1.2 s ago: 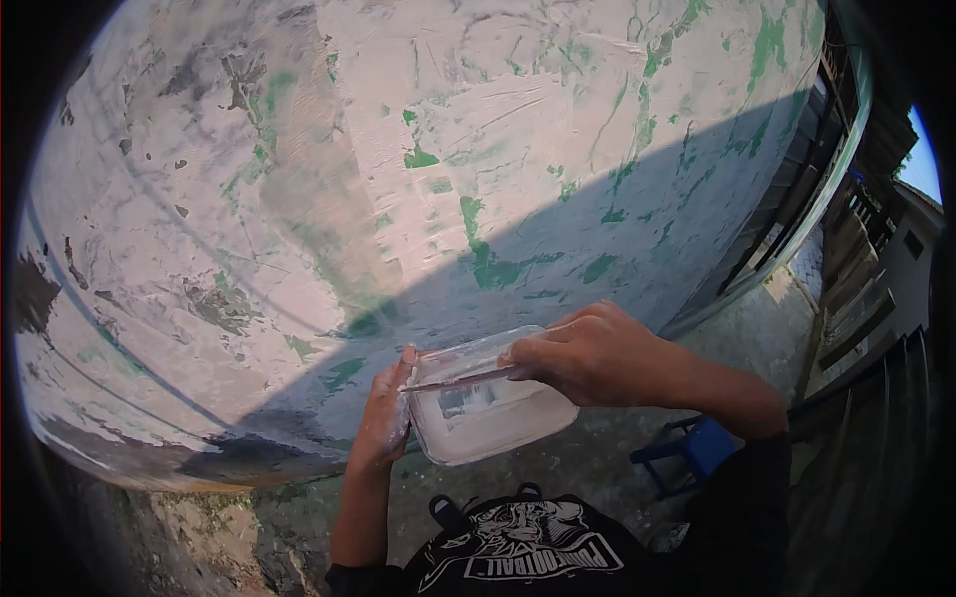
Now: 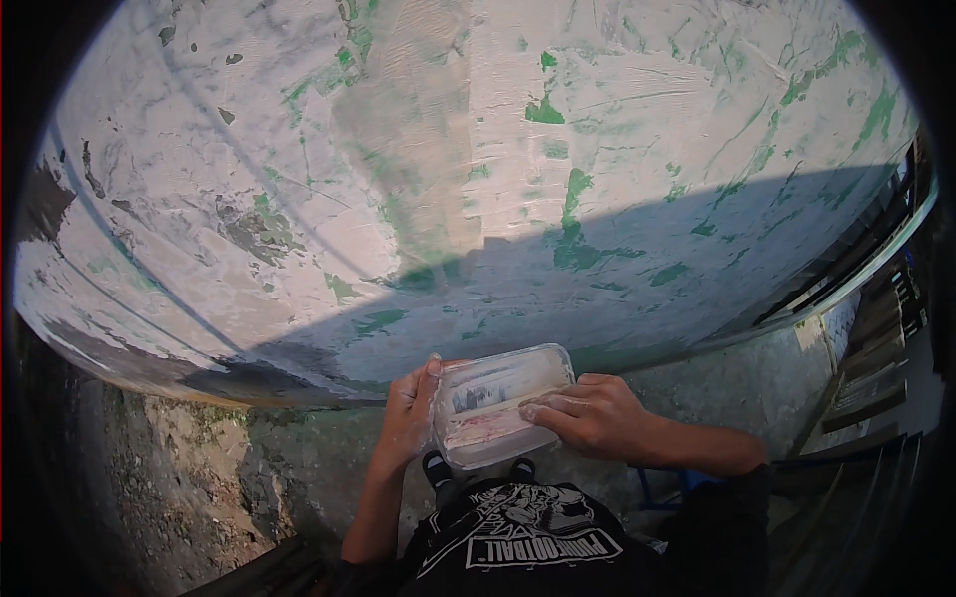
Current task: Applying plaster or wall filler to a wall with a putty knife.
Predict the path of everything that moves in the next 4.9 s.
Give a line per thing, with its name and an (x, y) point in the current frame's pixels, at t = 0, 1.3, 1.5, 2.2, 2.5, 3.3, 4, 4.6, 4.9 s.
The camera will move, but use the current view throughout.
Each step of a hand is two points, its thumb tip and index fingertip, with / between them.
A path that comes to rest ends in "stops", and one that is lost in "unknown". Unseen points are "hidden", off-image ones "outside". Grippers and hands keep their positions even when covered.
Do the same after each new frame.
flat pink putty scraper: (497, 424) (487, 421) (486, 427) (491, 423) (488, 407) (481, 404) (492, 413) (488, 437) (487, 420)

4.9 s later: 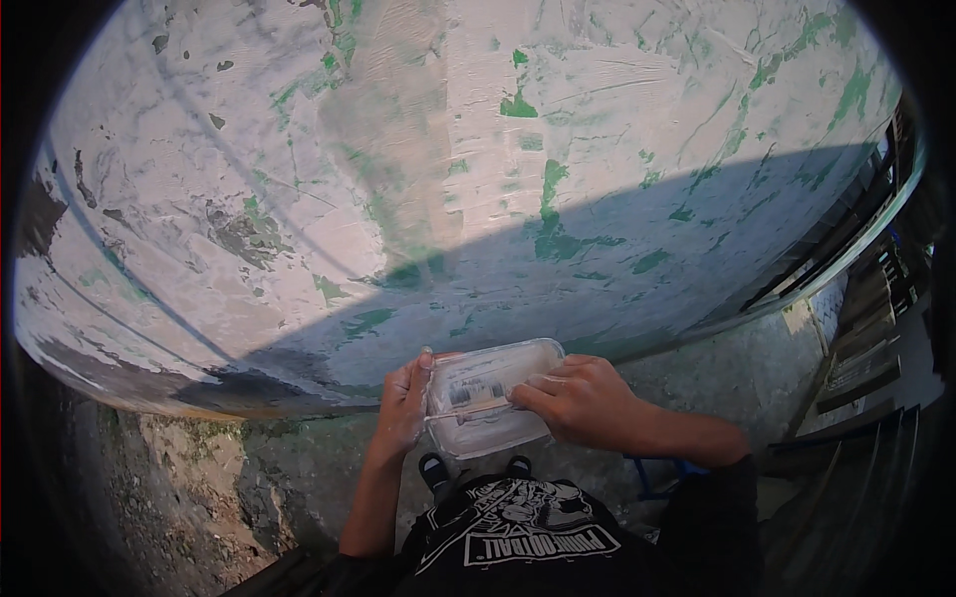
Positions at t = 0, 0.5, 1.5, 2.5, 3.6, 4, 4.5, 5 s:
clear plastic tub of filler: (494, 397) (499, 402) (499, 413) (538, 301) (441, 326) (408, 328) (401, 336) (433, 346)
flat pink putty scraper: (478, 409) (483, 429) (492, 407) (679, 54) hidden hidden hidden hidden
left hand: (424, 354)/(457, 362) (429, 357)/(460, 365) (437, 366)/(464, 373) (430, 248)/(480, 264) (366, 302)/(391, 299) (332, 317)/(355, 314) (325, 323)/(351, 323) (362, 320)/(376, 312)
right hand: (543, 411)/(524, 399) (544, 429)/(526, 416) (544, 412)/(536, 394) (722, 81)/(682, 62) unknown

